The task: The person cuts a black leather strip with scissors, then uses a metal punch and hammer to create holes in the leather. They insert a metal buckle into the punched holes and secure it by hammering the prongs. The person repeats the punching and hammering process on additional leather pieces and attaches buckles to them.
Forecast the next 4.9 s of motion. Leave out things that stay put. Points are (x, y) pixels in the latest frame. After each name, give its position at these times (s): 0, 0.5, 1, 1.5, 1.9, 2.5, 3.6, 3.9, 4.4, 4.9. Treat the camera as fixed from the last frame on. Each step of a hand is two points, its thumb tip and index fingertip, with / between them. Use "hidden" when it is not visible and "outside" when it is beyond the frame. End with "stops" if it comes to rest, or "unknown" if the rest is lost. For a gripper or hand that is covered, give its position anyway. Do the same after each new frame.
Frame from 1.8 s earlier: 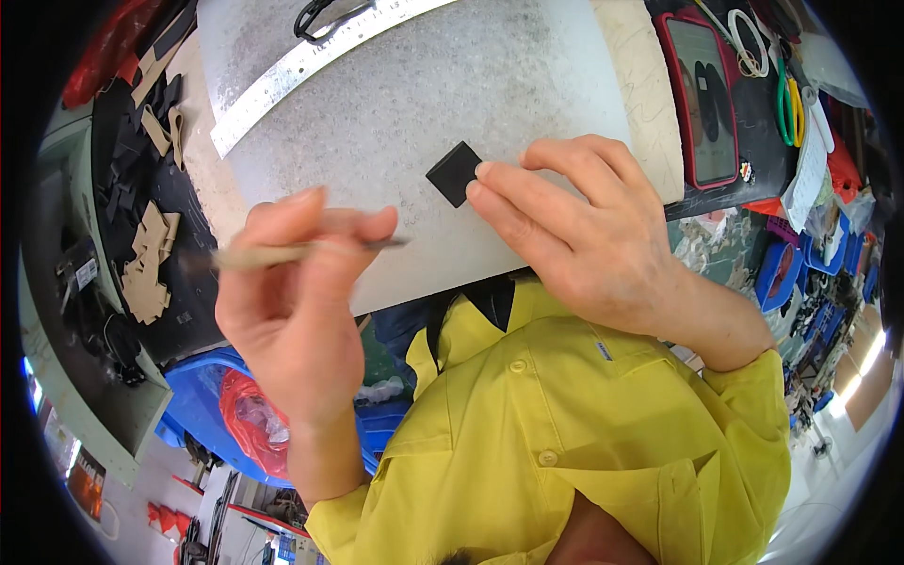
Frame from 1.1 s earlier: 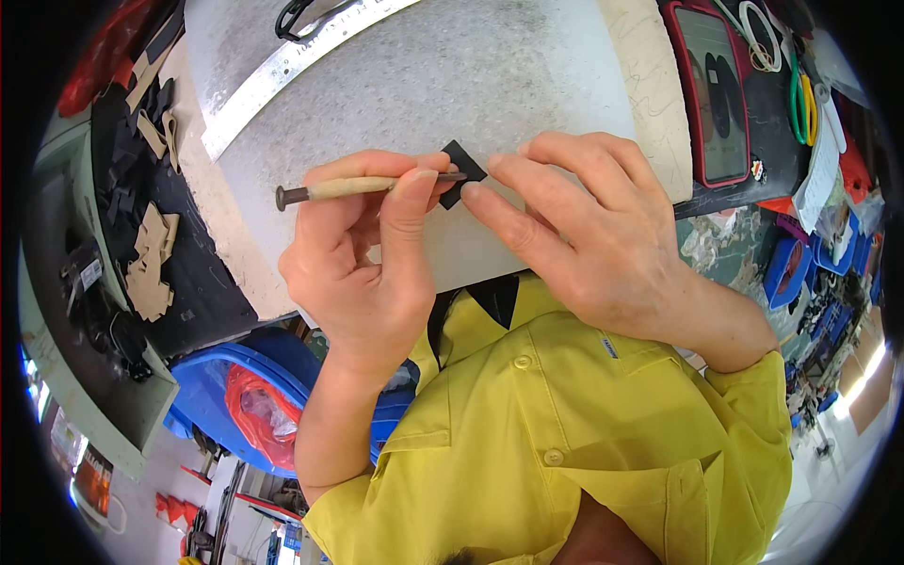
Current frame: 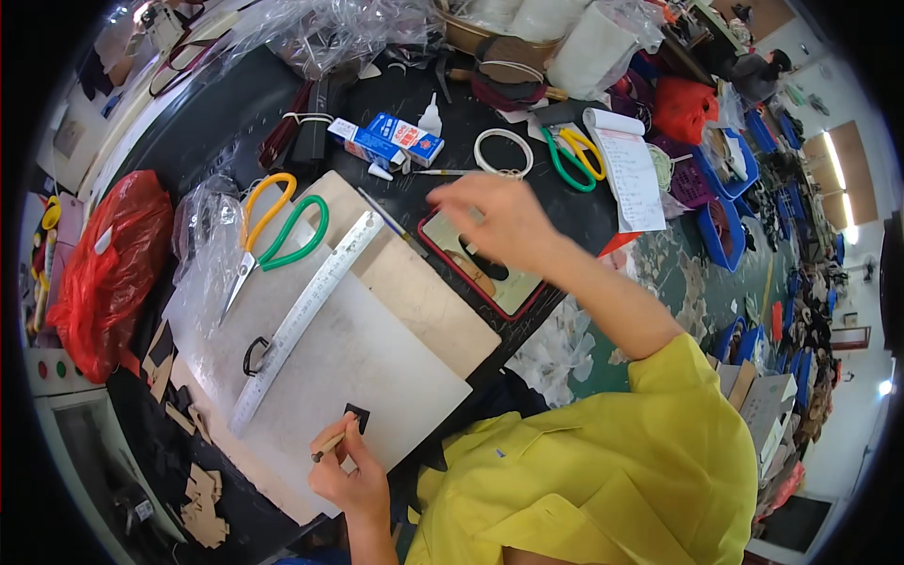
metal hole punch: (329, 445) (360, 409) (372, 371) (369, 379) (367, 385) (342, 433) (311, 442) (314, 438) (321, 436) (342, 419)
wooden-handled hammer: hidden hidden hidden hidden (79, 461) (387, 312) (397, 320) (397, 320) (397, 320) (416, 272)
left hand: (349, 422)/(346, 421) (366, 416)/(357, 418) (380, 389)/(374, 386) (426, 404)/(406, 375) (381, 407)/(373, 393) (354, 420)/(349, 421) (326, 432)/(319, 425) (328, 427)/(323, 420) (344, 419)/(334, 422) (357, 413)/(350, 425)
right hand: (456, 209)/(444, 199) (407, 125)/(394, 120) unknown

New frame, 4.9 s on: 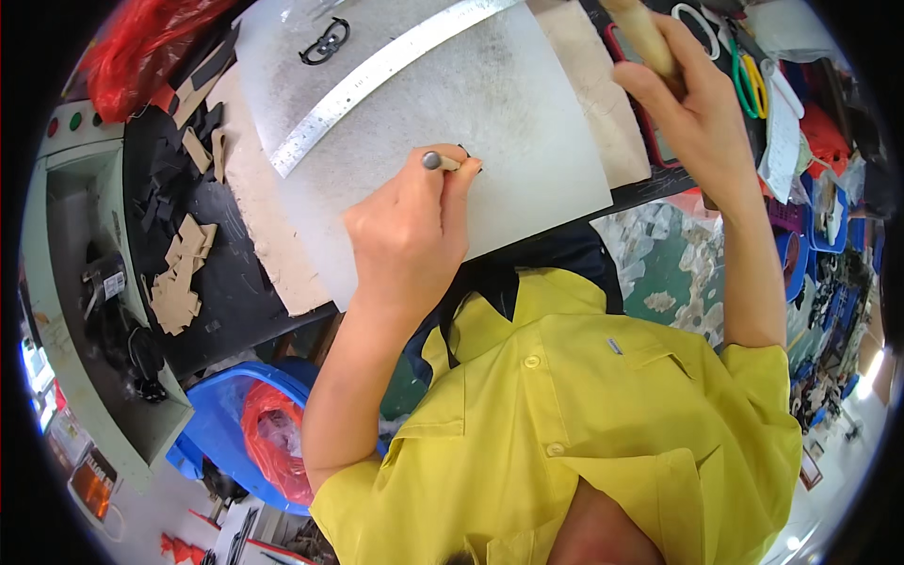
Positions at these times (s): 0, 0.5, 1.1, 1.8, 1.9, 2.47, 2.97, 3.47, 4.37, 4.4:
black leather strip: (462, 172) (462, 172) (462, 172) (462, 172) (462, 172) (462, 172) (462, 172) (462, 172) (439, 194) (437, 196)
metal hole punch: (445, 162) (491, 142) (382, 163) (389, 155) (392, 153) (412, 146) (470, 121) (287, 182) (372, 218) (372, 221)
wooden-handled hammer: (643, 35) (647, 70) (589, 172) (594, 187) (596, 186) (607, 124) hidden (750, 70) (736, 91) (736, 91)
left hand: (468, 164)/(453, 173) (485, 159)/(466, 168) (425, 152)/(419, 156) (423, 148)/(418, 140) (425, 148)/(420, 143) (444, 151)/(429, 156) (472, 144)/(451, 155) (352, 159)/(355, 150) (420, 202)/(414, 171) (421, 205)/(413, 169)
right hand: (622, 74)/(626, 37) (672, 104)/(703, 78) (601, 184)/(607, 167) (611, 182)/(601, 163) (614, 185)/(602, 163) (604, 153)/(607, 120) (784, 29)/outside (742, 77)/(752, 68) (453, 178)/(428, 160) (452, 174)/(425, 158)

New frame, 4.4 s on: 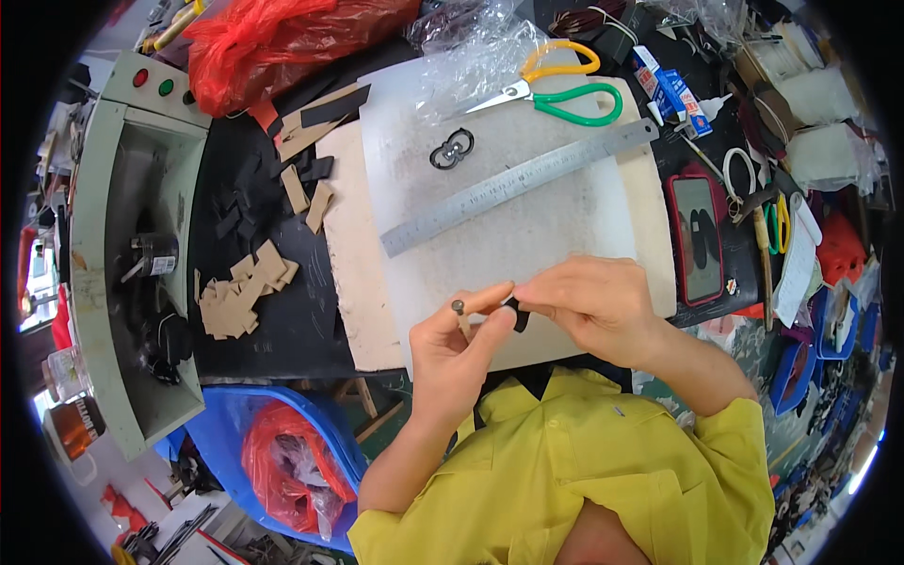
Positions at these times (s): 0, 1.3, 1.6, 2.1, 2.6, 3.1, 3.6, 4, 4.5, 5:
black leather strip: (517, 314) (477, 281) (475, 287) (471, 278) (468, 278) (493, 307) (506, 322) (511, 328) (508, 339) (513, 345)
metal hole punch: (463, 321) (425, 299) (435, 299) (430, 310) (425, 321) (420, 332) (429, 351) (440, 378) (439, 360) (451, 374)
black double-ring buckle: (452, 148) (452, 148) (452, 148) (435, 145) (519, 322) (481, 368) (505, 357) (516, 343) (512, 355) (514, 358)
steel ruler: (525, 177) (525, 177) (525, 177) (527, 153) (523, 138) stops
left hand: (505, 318)/(503, 287) (458, 276)/(452, 278) (454, 295)/(449, 296) (427, 278)/(415, 249) (448, 300)/(438, 281) (455, 330)/(446, 304) (468, 342)/(480, 325) (479, 366)/(487, 341) (482, 346)/(495, 331) (493, 350)/(496, 330)
right hand: (534, 302)/(522, 290) (481, 272)/(479, 255) (504, 248)/(492, 226) (467, 159)/(452, 146) (544, 324)/(533, 307) (513, 376)/(500, 364) (528, 362)/(521, 346) (532, 336)/(527, 324) (519, 366)/(521, 338) (518, 362)/(520, 338)

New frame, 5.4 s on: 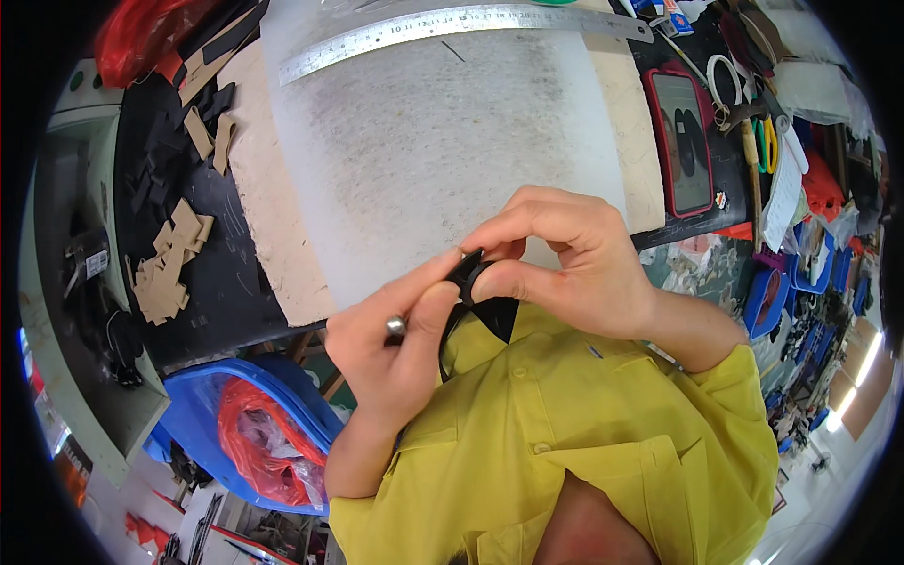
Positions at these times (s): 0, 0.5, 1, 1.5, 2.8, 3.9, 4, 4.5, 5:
black leather strip: (468, 268) (455, 256) (461, 233) (461, 245) (371, 84) (391, 73) stops
metal hole punch: (395, 329) (381, 311) (398, 282) (369, 260) (231, 292) (398, 286) (409, 287) (377, 276) (400, 298)
black double-ring buckle: (475, 280) (460, 264) (461, 240) (455, 248) outside hidden hidden hidden outside
tan leather strip: hidden hidden hidden hidden hidden (438, 223) (433, 220) (421, 198) hidden
tan leather strip: hidden hidden hidden hidden hidden (528, 197) (501, 202) (441, 219) (422, 221)
left hand: (440, 283)/(439, 258) (458, 283)/(426, 236) (455, 264)/(445, 223) (435, 249)/(417, 205) (240, 266)/(236, 261) (413, 261)/(393, 225) (412, 257)/(393, 226) (410, 257)/(361, 216) (407, 268)/(389, 236)
right hand: (476, 290)/(469, 252) (478, 276)/(472, 239) (482, 254)/(482, 239) (486, 268)/(445, 219) (323, 78)/(292, 72) (554, 182)/(545, 170) (536, 187)/(527, 175) (473, 191)/(468, 185) (449, 208)/(447, 190)

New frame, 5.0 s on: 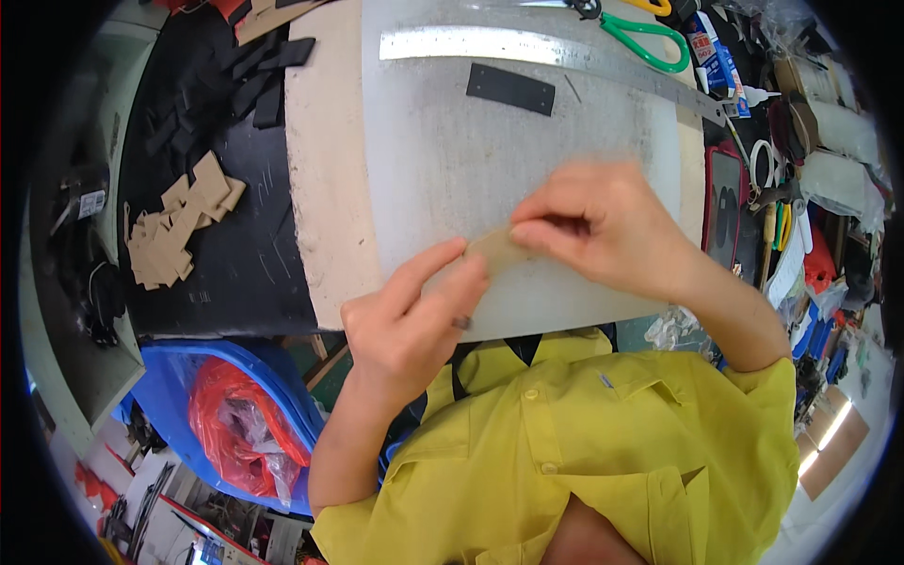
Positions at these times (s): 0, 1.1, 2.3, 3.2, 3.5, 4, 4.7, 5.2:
black leather strip: (510, 89) (510, 89) (513, 93) (565, 151) (563, 181) (505, 250) (500, 253) (506, 247)
metal hole punch: (460, 322) (438, 304) (459, 316) hidden hidden (455, 310) (448, 318) (464, 317)
tan leather strip: (499, 249) (480, 248) (497, 252) (494, 244) (495, 244) (469, 268) hidden hidden
left hand: (467, 291)/(466, 258) (456, 283)/(463, 261) (453, 286)/(470, 267) (459, 280)/(468, 267) (453, 281)/(464, 263) (469, 280)/(461, 256) (472, 280)/(465, 251) (448, 291)/(475, 263)
right hand: (529, 243)/(530, 224) (520, 265)/(523, 251) (552, 121)/(570, 114) (582, 157)/(578, 144) (593, 184)/(586, 174) (533, 235)/(532, 225) (527, 241)/(530, 228) (547, 257)/(555, 238)

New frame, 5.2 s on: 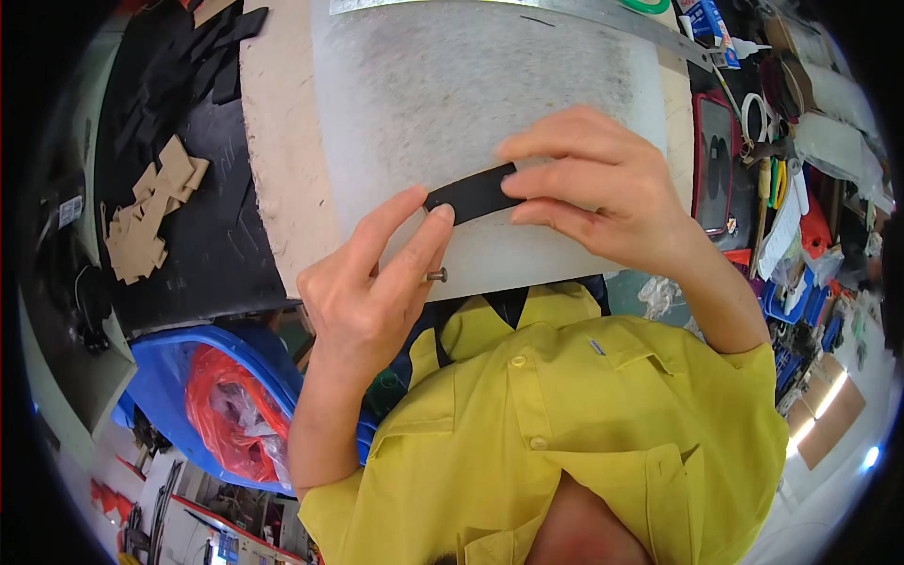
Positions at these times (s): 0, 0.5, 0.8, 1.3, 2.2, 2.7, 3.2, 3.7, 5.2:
metal hole punch: (435, 275) (430, 271) (421, 275) (423, 269) (417, 163) (434, 174) (422, 183) (402, 181) (421, 167)
wooden-handled hammer: (764, 181) (764, 181) (764, 181) (764, 181) (764, 181) (764, 181) (764, 181) (767, 170) (654, 152)
left hand: (418, 248)/(442, 214) (424, 240)/(437, 217) (430, 233)/(430, 218) (416, 228)/(415, 218) (445, 161)/(449, 157) (467, 175)/(458, 175) (466, 179)/(453, 180) (450, 177)/(445, 172) (447, 169)/(443, 159)
right hand: (521, 204)/(528, 181) (521, 206)/(518, 193) (517, 204)/(514, 196) (524, 201)/(517, 195) (518, 208)/(520, 197) (517, 203)/(532, 194) (513, 211)/(521, 196) (761, 165)/(772, 169) (545, 202)/(539, 189)

